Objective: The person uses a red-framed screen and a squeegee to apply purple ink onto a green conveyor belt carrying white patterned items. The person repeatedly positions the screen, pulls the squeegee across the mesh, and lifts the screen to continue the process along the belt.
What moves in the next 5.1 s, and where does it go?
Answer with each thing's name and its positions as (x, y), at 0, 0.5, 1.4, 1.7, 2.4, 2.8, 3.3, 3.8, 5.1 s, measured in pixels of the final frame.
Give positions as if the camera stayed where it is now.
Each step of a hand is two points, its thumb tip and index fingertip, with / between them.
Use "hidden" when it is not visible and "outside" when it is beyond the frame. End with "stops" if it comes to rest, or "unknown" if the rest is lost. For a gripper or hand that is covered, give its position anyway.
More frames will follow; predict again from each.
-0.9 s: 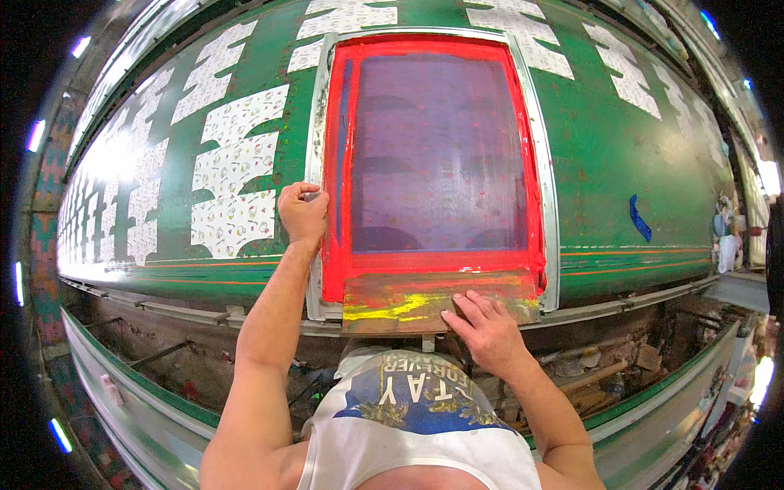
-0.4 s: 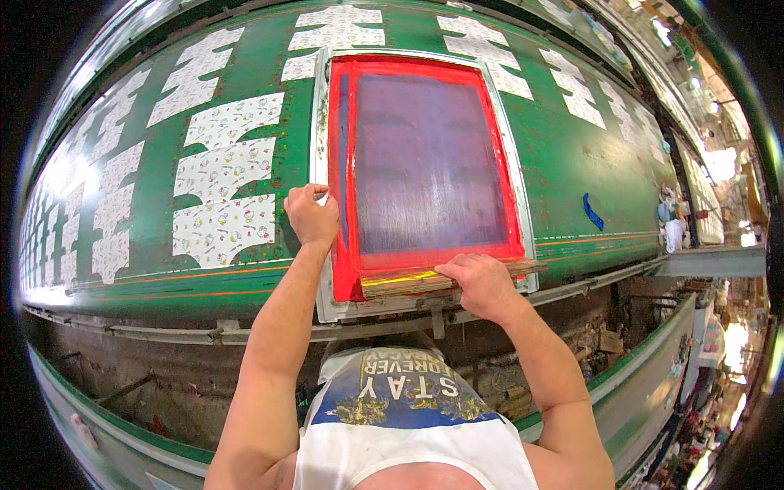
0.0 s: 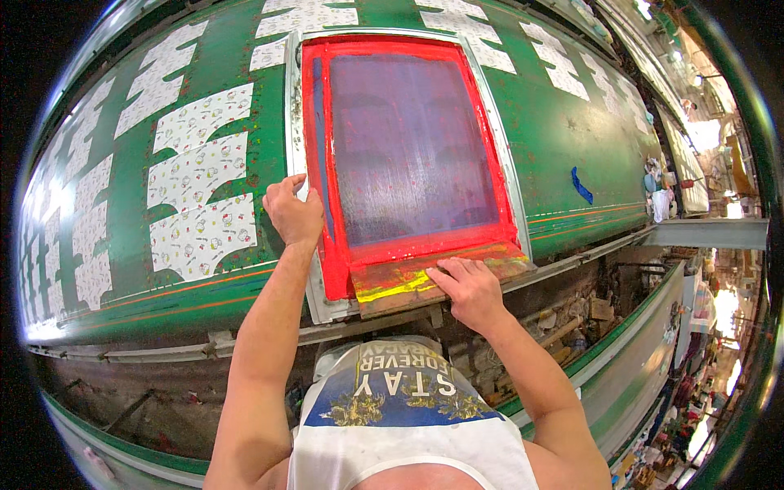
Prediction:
wooden squeegee with yellow paint stains: (439, 279) (421, 144) (406, 78) (393, 44) (390, 93) (423, 213) (435, 277) (432, 138) (421, 111)
left hand: (312, 189)/(302, 178) (298, 185)/(293, 184) (300, 190)/(297, 189) (305, 191)/(298, 187) (297, 186)/(293, 187) (268, 182)/(283, 175) (282, 171)/(288, 171) (289, 181)/(289, 180) (289, 185)/(286, 185)
right hand: (451, 287)/(434, 271) (423, 148)/(408, 138) (412, 78)/(396, 71) (394, 45)/(378, 39) (394, 93)/(379, 92) (433, 216)/(407, 211) (444, 281)/(424, 269) (440, 143)/(422, 129) (425, 112)/(412, 109)

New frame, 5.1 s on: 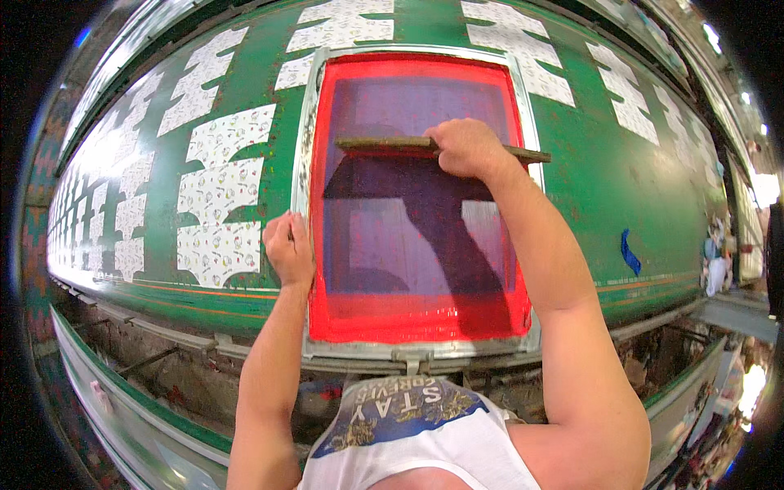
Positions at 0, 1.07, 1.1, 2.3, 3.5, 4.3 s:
red-bordered printing screen with metal frame: (416, 196) (424, 200) (424, 198) (513, 209) (639, 447) (615, 476)
wooden squeegee with yellow paint stains: (443, 149) (437, 350) (437, 350) (459, 344) (601, 463) (610, 457)
left hand: (296, 218)/(296, 216) (302, 237)/(293, 221) (300, 238)/(291, 222) (320, 211)/(315, 201) (671, 388)/(680, 386) (663, 412)/(669, 414)
right hand: (447, 152)/(435, 145) (466, 358)/(465, 334) (477, 355)/(483, 329) (594, 338)/(589, 326) outside outside

